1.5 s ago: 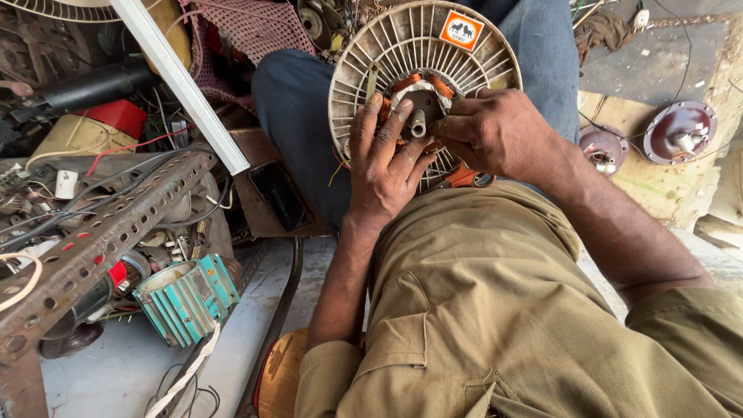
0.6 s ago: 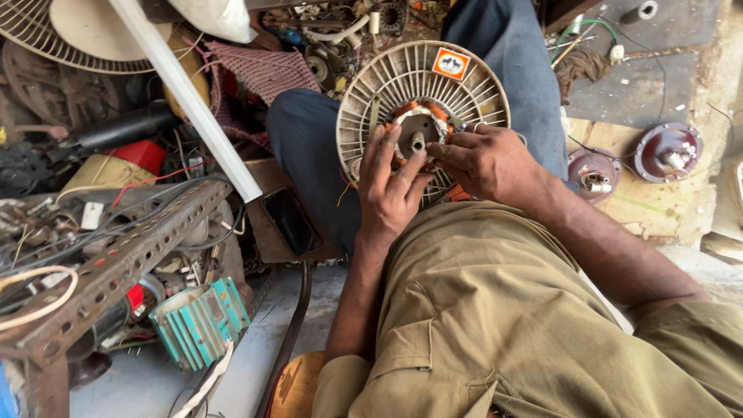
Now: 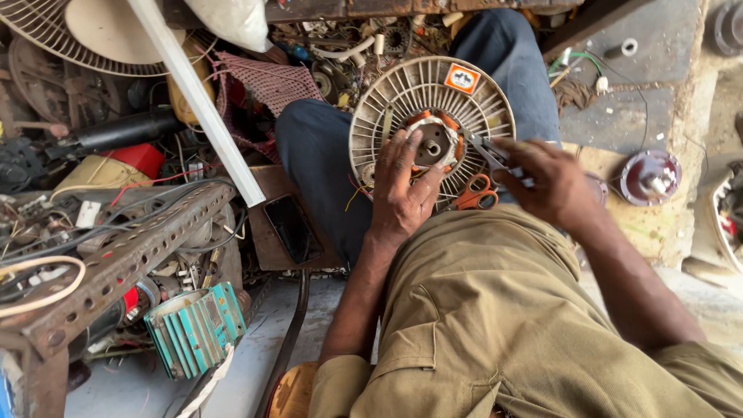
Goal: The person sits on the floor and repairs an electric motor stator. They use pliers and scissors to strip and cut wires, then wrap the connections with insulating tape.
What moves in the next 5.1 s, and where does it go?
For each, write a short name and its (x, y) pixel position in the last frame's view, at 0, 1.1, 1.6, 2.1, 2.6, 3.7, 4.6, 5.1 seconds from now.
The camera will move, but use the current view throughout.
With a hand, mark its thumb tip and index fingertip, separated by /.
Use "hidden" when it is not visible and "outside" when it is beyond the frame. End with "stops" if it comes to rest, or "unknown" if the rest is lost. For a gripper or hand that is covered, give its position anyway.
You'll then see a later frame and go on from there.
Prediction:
left hand: (441, 175)/(443, 164) (294, 175)/(283, 166) (357, 176)/(346, 165) (304, 173)/(298, 168) (315, 170)/(310, 172) (333, 163)/(327, 162) (314, 159)/(310, 158) (313, 158)/(311, 157)
right hand: (497, 176)/(493, 142) (556, 137)/(564, 127) (558, 145)/(565, 134) (526, 183)/(527, 200) (527, 171)/(531, 196) (530, 163)/(533, 185) (544, 150)/(542, 168) (543, 146)/(540, 164)

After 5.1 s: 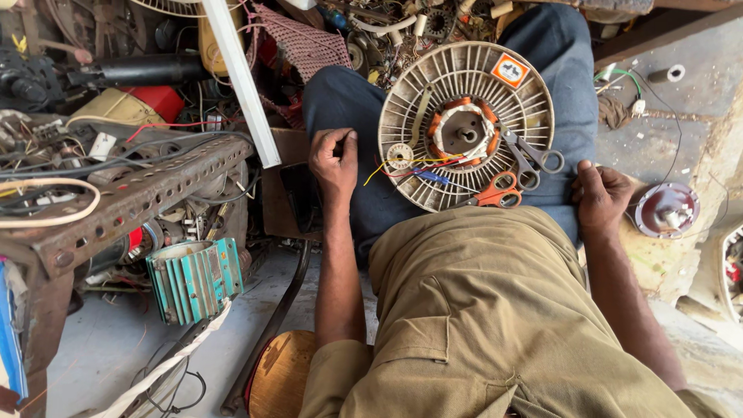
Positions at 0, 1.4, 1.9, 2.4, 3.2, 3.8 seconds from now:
small cream tape roll: (399, 154) (400, 131) (337, 25) (363, 3) outside outside
left hand: (352, 132)/(350, 131) (406, 126)/(397, 121) outside outside (334, 103)/(334, 94) (322, 108)/(322, 100)

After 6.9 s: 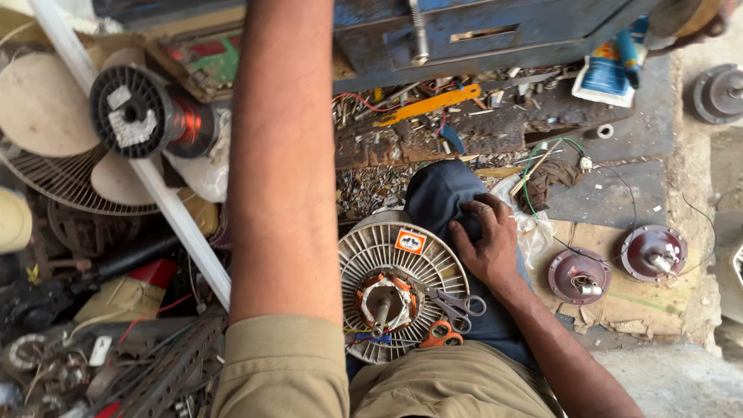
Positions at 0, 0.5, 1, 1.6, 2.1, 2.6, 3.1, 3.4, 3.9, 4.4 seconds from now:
orange-handled scissors: (439, 336) (439, 336) (439, 336) (439, 336) (439, 336) (439, 336) (439, 336) (439, 336) (426, 365) (411, 401)
spool of white thread: hidden hidden (384, 362) (333, 401) (383, 404) (344, 406) (342, 396) (357, 381) (346, 400) (319, 404)
cut length of white thread: hidden hidden hidden hidden hidden (447, 361) (484, 317) (434, 361) (435, 387) (408, 391)
right hand: (454, 224)/(466, 203) (456, 228)/(468, 208) (416, 369)/(414, 332) (414, 362)/(415, 364) (405, 376)/(401, 360) (526, 379)/(520, 367) (606, 253)/(603, 248) (506, 330)/(503, 330) (434, 372)/(407, 351) outside

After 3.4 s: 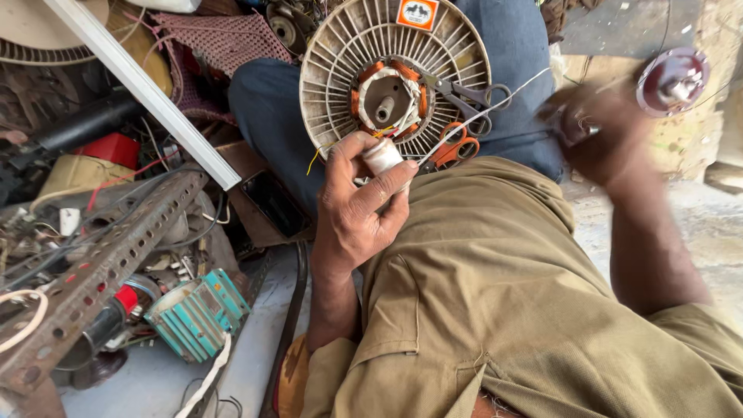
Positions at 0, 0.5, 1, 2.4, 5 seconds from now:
orange-handled scissors: (450, 149) (444, 178) (436, 215) (432, 192) (450, 159)
spool of white thread: (384, 161) (376, 164) (345, 174) (371, 160) hidden
cut length of white thread: (482, 114) (483, 123) (464, 125) (481, 120) hidden
left hand: (408, 185)/(414, 164) (395, 185)/(368, 135) (370, 179)/(340, 142) (395, 174)/(396, 165) unknown
right hand: (546, 118)/(547, 111) (463, 178)/(430, 162) (466, 254)/(418, 211) (456, 225)/(413, 188) (532, 106)/(536, 72)

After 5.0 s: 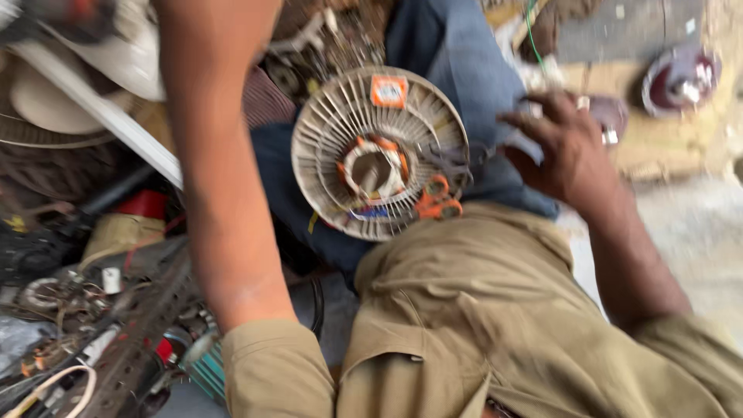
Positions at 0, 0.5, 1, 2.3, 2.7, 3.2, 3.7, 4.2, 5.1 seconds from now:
cut length of white thread: hidden (478, 153) (442, 194) (387, 211) (411, 200) (449, 211) (448, 206) (444, 207) (452, 213)
right hand: (506, 151)/(506, 123) (512, 160)/(510, 155) (495, 176)/(499, 165) (527, 190)/(527, 182) (483, 210)/(482, 203) (450, 232)/(442, 237) (452, 223)/(449, 231) (454, 224)/(452, 226) (476, 226)/(473, 216)

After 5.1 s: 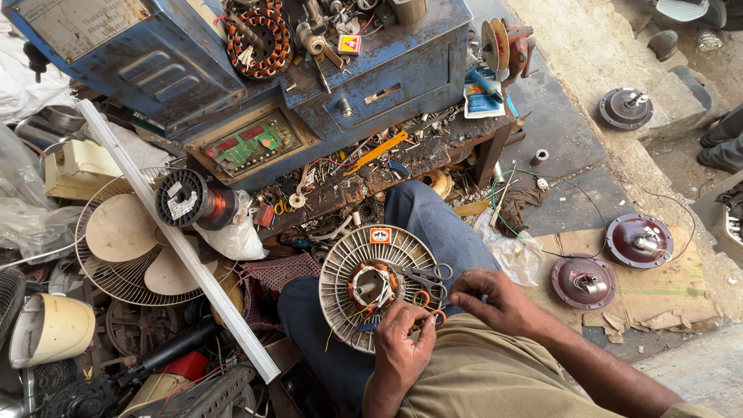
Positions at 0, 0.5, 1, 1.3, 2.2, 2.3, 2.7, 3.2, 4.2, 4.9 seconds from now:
cut length of white thread: (441, 309) (434, 308) (422, 332) (403, 321) (423, 312) (423, 313) (413, 311) (408, 301) (428, 276) (424, 279)
left hand: (433, 318)/(428, 317) (421, 311)/(424, 302) (396, 307)/(403, 295) (367, 306)/(369, 293) (421, 321)/(421, 302) (421, 320)/(419, 308) (399, 313)/(393, 310) (398, 317)/(389, 320) (424, 279)/(422, 269) (419, 279)/(419, 269)
right hand: (452, 304)/(450, 299) (444, 310)/(443, 306) (430, 341)/(431, 345) (436, 318)/(439, 322) (430, 323)/(433, 323) (430, 323)/(434, 323) (433, 319)/(438, 319) (432, 307)/(433, 305) (433, 274)/(427, 280) (432, 276)/(426, 284)

